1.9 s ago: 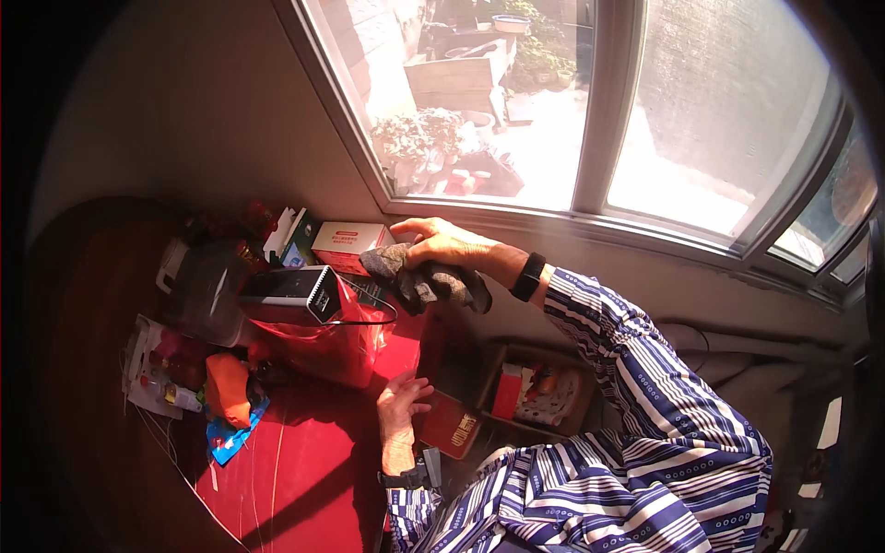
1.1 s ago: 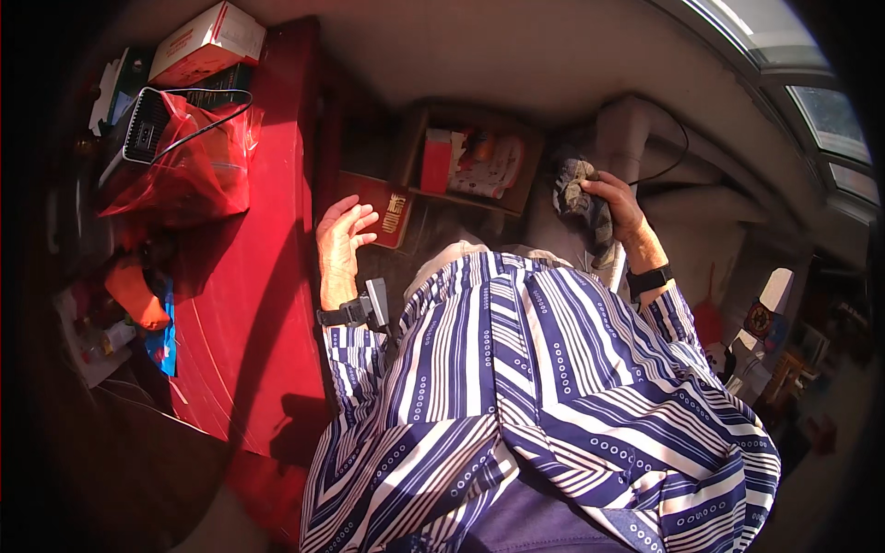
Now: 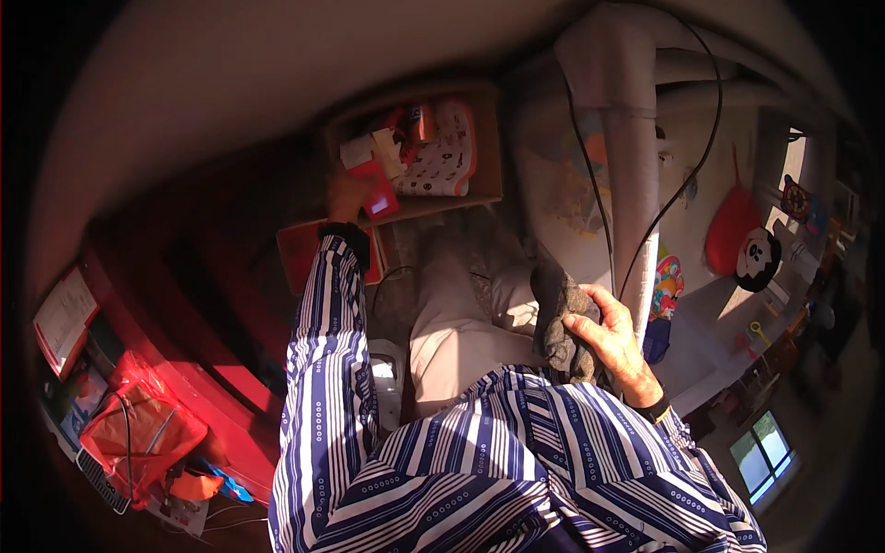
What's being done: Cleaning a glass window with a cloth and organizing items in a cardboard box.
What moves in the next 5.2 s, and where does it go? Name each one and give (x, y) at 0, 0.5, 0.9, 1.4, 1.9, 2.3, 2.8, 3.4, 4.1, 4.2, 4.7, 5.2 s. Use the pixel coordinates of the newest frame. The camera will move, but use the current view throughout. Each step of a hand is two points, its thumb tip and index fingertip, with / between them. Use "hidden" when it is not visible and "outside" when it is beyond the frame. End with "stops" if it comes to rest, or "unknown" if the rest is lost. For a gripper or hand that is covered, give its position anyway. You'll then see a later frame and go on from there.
dark patterned cloth: (564, 326) (566, 313) (558, 298) (551, 313) (543, 314) (540, 311) (530, 321) (526, 306) (360, 491) (351, 521) (320, 494) (320, 494)
open white and red printed carton: (371, 177) (378, 169) (367, 197) (362, 223) (358, 236) (299, 326) (254, 509) (237, 506) stops
bunch of pink and white sachets: hidden hidden hidden (372, 159) (372, 159) (372, 159) (372, 159) (372, 159) (372, 159) (372, 159) (372, 159) (364, 132)
left hand: (377, 176)/(345, 162) (373, 160)/(349, 154) (349, 223)/(319, 207) (353, 249)/(341, 232) (352, 288)/(320, 252) (344, 377)/(274, 336) (310, 488)/(288, 491) (299, 490)/(288, 494) (384, 508)/(347, 491) (351, 541)/(334, 532) (410, 328)/(396, 314) (375, 144)/(353, 136)
right hand: (569, 320)/(570, 296) (574, 316)/(578, 292) (566, 298)/(570, 270) (555, 305)/(560, 273) (547, 304)/(551, 267) (544, 294)/(544, 252) (534, 305)/(527, 266) (514, 289)/(511, 257) (412, 389)/(393, 354) (404, 317)/(394, 286) (437, 130)/(438, 126) (411, 100)/(410, 87)

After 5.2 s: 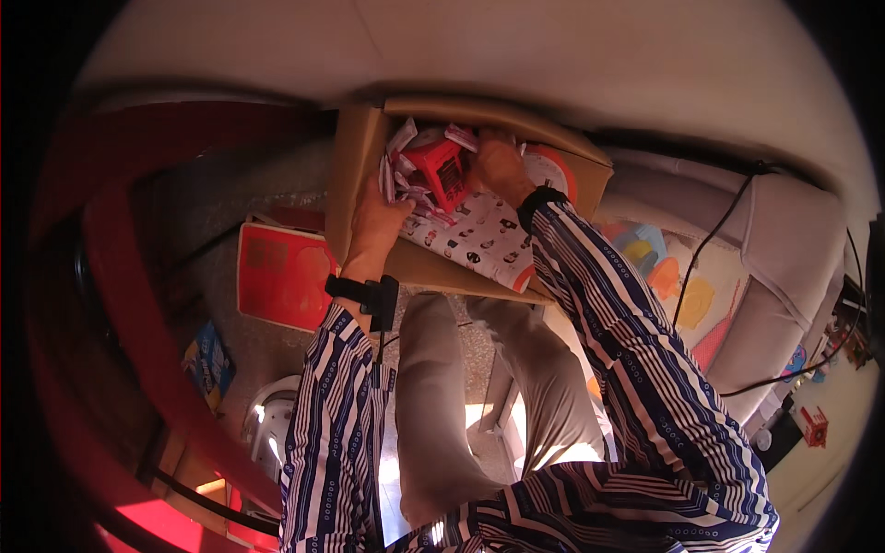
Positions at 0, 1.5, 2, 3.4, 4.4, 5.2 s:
bunch of pink and white sachets: (404, 173) (410, 188) (414, 193) hidden hidden hidden
bunch of pink and white sachets: hidden hidden hidden hidden (359, 257) (388, 205)
small red box with white oval: (437, 166) (454, 173) (399, 171) stops
left hand: (409, 196)/(383, 168) (394, 164)/(396, 175) (433, 189)/(415, 197) unknown
right hand: (475, 154)/(479, 136) (405, 152)/(407, 150) (421, 219)/(427, 190) (301, 549)/(264, 506) (462, 242)/(462, 240) (462, 172)/(469, 167)

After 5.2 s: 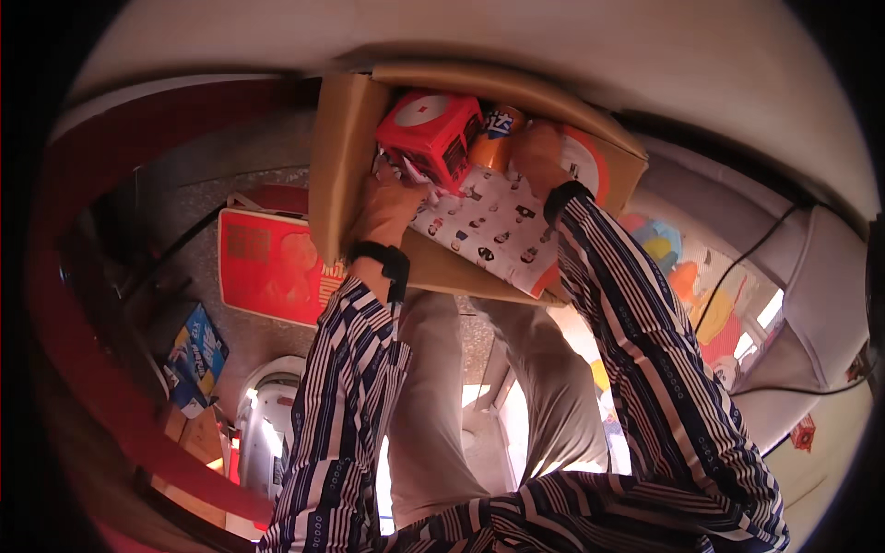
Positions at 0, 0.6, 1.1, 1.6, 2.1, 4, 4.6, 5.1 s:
bunch of pink and white sachets: (408, 176) (411, 189) (414, 191) (417, 185) (416, 194) hidden hidden hidden
left hand: (424, 184)/(385, 161) (430, 191)/(407, 184) (419, 189)/(383, 169) (413, 189)/(387, 156) (416, 188)/(407, 162) unknown
right hand: (513, 139)/(522, 133) (509, 155)/(517, 157) (427, 201)/(435, 185) (433, 195)/(448, 174) (415, 186)/(416, 188) unknown

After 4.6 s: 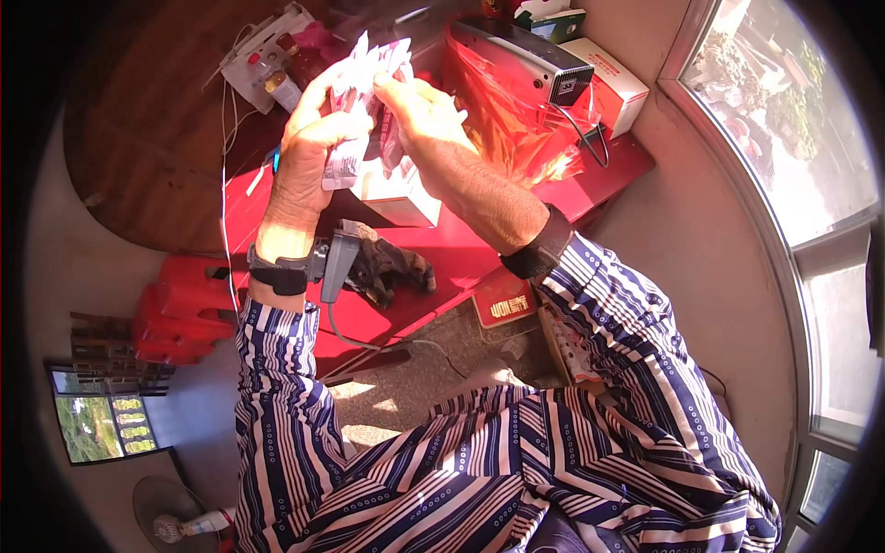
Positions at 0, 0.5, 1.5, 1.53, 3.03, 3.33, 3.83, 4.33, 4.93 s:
open white and red printed carton: (401, 191) (401, 191) (390, 167) (391, 165) (378, 151) (393, 149) (393, 148) (397, 155) (351, 104)
bunch of pink and white sachets: (366, 104) (376, 137) (393, 158) (393, 158) hidden hidden hidden hidden hidden
left hand: (345, 123)/(347, 74) (368, 139)/(377, 109) (385, 202)/(380, 188) (388, 204)/(384, 191) (326, 144)/(327, 144) (329, 148)/(333, 152) (338, 148)/(343, 151) (335, 144)/(338, 149) (553, 311)/(560, 303)
right hand: (365, 119)/(371, 102) (385, 116)/(388, 125) (381, 123)/(381, 122) (384, 119)/(384, 118) (411, 134)/(412, 138) (438, 132)/(433, 133) (419, 148)/(417, 154) (420, 139)/(417, 139) (558, 331)/(553, 333)

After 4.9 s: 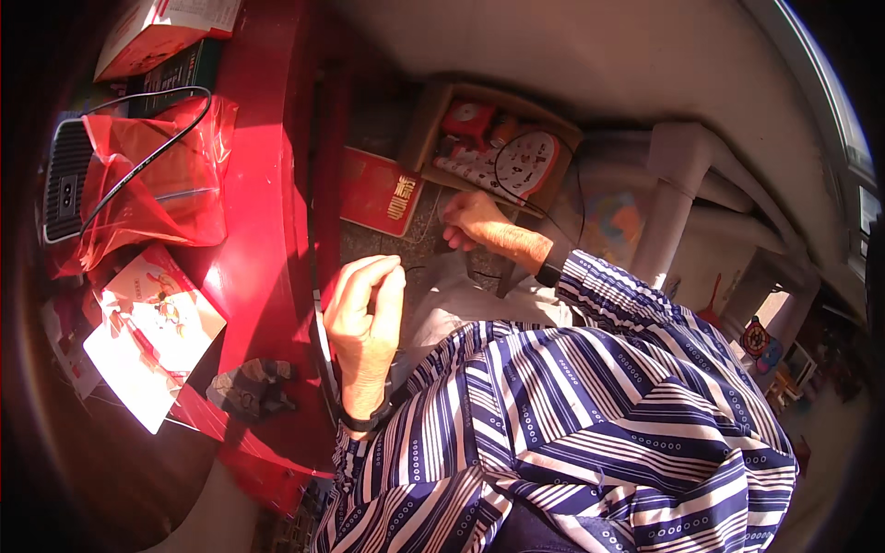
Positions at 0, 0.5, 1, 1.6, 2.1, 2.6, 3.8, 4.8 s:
single pink and white sachet: hidden hidden hidden (441, 211) (473, 268) (155, 502) hidden hidden
left hand: (391, 275)/(387, 259) (422, 285)/(423, 279) (424, 291)/(422, 282) (445, 274)/(438, 263) (429, 298)/(411, 268) (164, 537)/(148, 518) (96, 322)/(95, 318) (154, 417)/(141, 397)
right hand: (446, 215)/(444, 219) (450, 181)/(456, 170) (435, 166)/(439, 148) (456, 218)/(460, 206) (517, 256)/(507, 251) (523, 366)/(512, 345) (769, 289)/(742, 215) (600, 395)/(584, 349)

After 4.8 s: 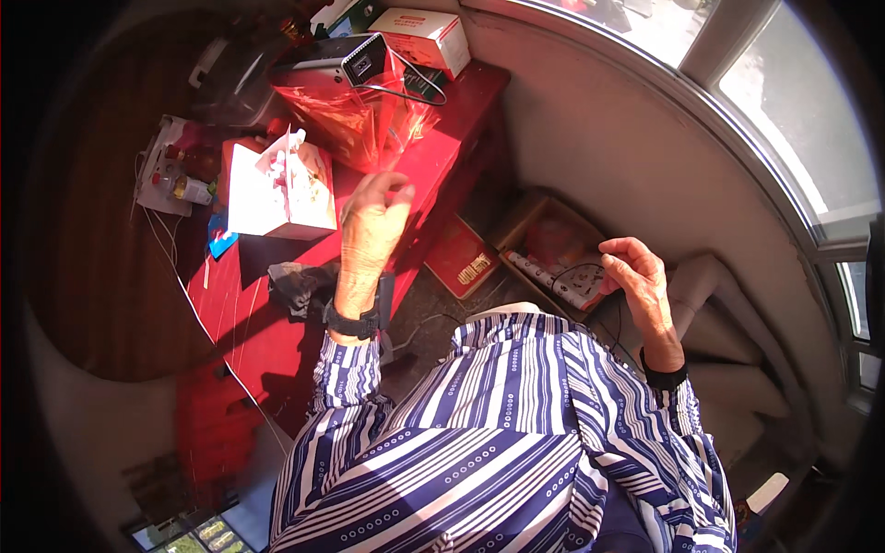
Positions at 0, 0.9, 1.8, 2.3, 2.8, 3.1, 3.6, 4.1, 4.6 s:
dark patterned cloth: (301, 288) (404, 288) (721, 336) (717, 350) (795, 401) (832, 393) (860, 364) (859, 369) (855, 328)
left hand: (408, 187)/(402, 178) (379, 276)/(370, 242) unknown
right hand: (608, 257)/(603, 249) (568, 285)/(565, 271) (718, 338)/(726, 317) (720, 370)/(733, 348) (806, 429)/(808, 411) (842, 420)/(843, 410) unknown

